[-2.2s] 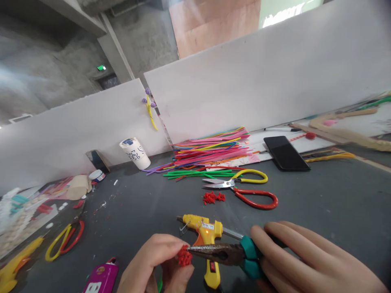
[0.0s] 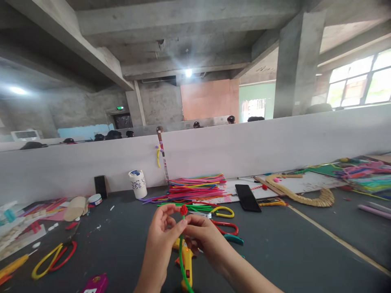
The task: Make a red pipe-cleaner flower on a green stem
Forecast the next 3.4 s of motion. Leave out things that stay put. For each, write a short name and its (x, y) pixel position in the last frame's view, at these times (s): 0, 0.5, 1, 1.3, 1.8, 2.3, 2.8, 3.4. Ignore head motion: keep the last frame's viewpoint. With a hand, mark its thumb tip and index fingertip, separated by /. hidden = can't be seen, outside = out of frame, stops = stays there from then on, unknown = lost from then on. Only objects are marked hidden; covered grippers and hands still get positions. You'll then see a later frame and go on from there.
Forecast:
red pipe-cleaner flower on green stem: (181, 248) (183, 251) (189, 236) (189, 239) (180, 222) (183, 233) (183, 228) (185, 231)
left hand: (184, 216)/(177, 210) (183, 223)/(181, 229) (184, 225)/(187, 233) (185, 224)/(189, 230) (187, 213)/(183, 224) (187, 210)/(184, 215) (175, 202)/(172, 207) (165, 207)/(166, 209)
right hand: (178, 226)/(182, 230) (174, 233)/(180, 237) (180, 229)/(181, 236) (182, 228)/(181, 235) (179, 231)/(187, 245) (181, 226)/(184, 243) (181, 228)/(178, 236) (202, 249)/(199, 245)

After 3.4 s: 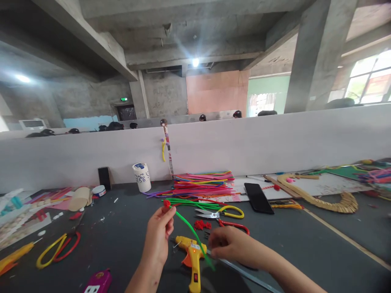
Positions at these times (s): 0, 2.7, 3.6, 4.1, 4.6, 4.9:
red pipe-cleaner flower on green stem: (191, 229) (174, 217) stops
green pipe cleaner: hidden hidden hidden (184, 201) (207, 210) (192, 207)
right hand: (213, 255)/(210, 250) (186, 203)/(186, 198) (182, 200)/(182, 195) (185, 199)/(185, 203) (196, 219)/(195, 221) (201, 211)/(206, 220)

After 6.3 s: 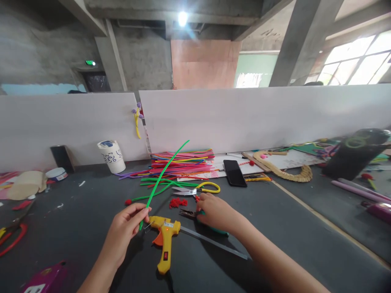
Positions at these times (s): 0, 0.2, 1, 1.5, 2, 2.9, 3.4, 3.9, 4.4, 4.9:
green pipe cleaner: (159, 178) (160, 180) (215, 208) (204, 203) (202, 184) (174, 221) (220, 214) (211, 211) (217, 215) (222, 225)
left hand: (150, 207)/(151, 212) (152, 208)/(153, 213) (172, 238)/(171, 236) (173, 242)/(172, 243) (173, 214)/(168, 220) (170, 219)/(169, 223) (175, 228)/(169, 237) (175, 241)/(166, 246) (171, 225)/(169, 229) (172, 220)/(171, 225)
right hand: (198, 217)/(196, 208) (200, 218)/(199, 209) (178, 225)/(180, 233) (175, 226)/(175, 229) (174, 205)/(175, 212) (177, 222)/(178, 231) (178, 229)/(177, 237) (176, 237)/(172, 240) (178, 230)/(178, 236) (177, 228)/(176, 233)

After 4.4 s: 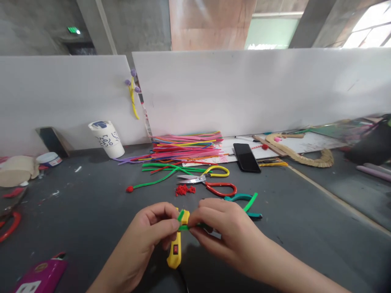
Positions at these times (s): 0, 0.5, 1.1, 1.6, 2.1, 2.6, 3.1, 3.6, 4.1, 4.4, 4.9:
green pipe cleaner: (243, 211) (252, 225) (246, 221) (240, 217) (242, 216) (237, 212) (234, 207) (239, 209) (234, 203) (247, 221) (223, 252)
left hand: (182, 223)/(180, 227) (184, 217)/(182, 223) (187, 213)/(184, 221) (187, 213)/(183, 219) (188, 214)/(185, 222) (189, 218)/(184, 224) (187, 218)/(186, 235) (186, 218)/(182, 230) (182, 227)/(179, 233) (183, 217)/(183, 227) (190, 220)/(181, 226)
right hand: (192, 229)/(192, 236) (190, 225)/(190, 232) (190, 219)/(187, 229) (189, 220)/(187, 232) (189, 222)/(185, 229) (190, 225)/(184, 240) (189, 225)/(188, 240) (190, 224)/(191, 234) (188, 225)/(187, 236) (190, 222)/(191, 231) (187, 224)/(189, 234)

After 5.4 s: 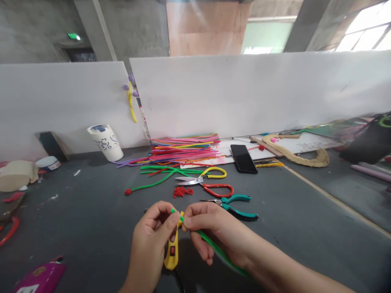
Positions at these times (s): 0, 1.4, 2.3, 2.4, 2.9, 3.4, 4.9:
green pipe cleaner: (217, 250) (229, 197) (182, 218) (181, 212) (253, 245) (181, 218) (145, 261)
left hand: (181, 211)/(175, 215) (186, 231)/(181, 230) (186, 223)/(181, 223) (185, 221)/(180, 221) (183, 219)/(178, 217) (183, 219)/(180, 217) (183, 218)/(180, 226)
right hand: (184, 223)/(185, 231) (188, 214)/(185, 224) (187, 217)/(185, 219) (187, 215)/(185, 218) (186, 218)/(182, 225) (186, 222)/(187, 228) (186, 226)/(181, 233)

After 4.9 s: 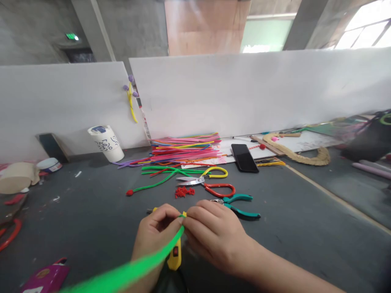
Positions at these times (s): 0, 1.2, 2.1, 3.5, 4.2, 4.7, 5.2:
green pipe cleaner: (150, 262) (182, 198) (196, 241) (190, 226) (167, 220) (192, 260) (183, 261)
left hand: (186, 219)/(183, 227) (184, 216)/(182, 220) (179, 224)/(185, 229) (177, 215)/(174, 221) (145, 200)/(141, 202) (182, 220)/(179, 225) (182, 225)/(183, 232)
right hand: (189, 226)/(184, 234) (188, 220)/(180, 221) (184, 224)/(187, 232) (190, 216)/(186, 219) (181, 245)/(176, 244) (192, 242)/(183, 237) (189, 228)/(181, 231)

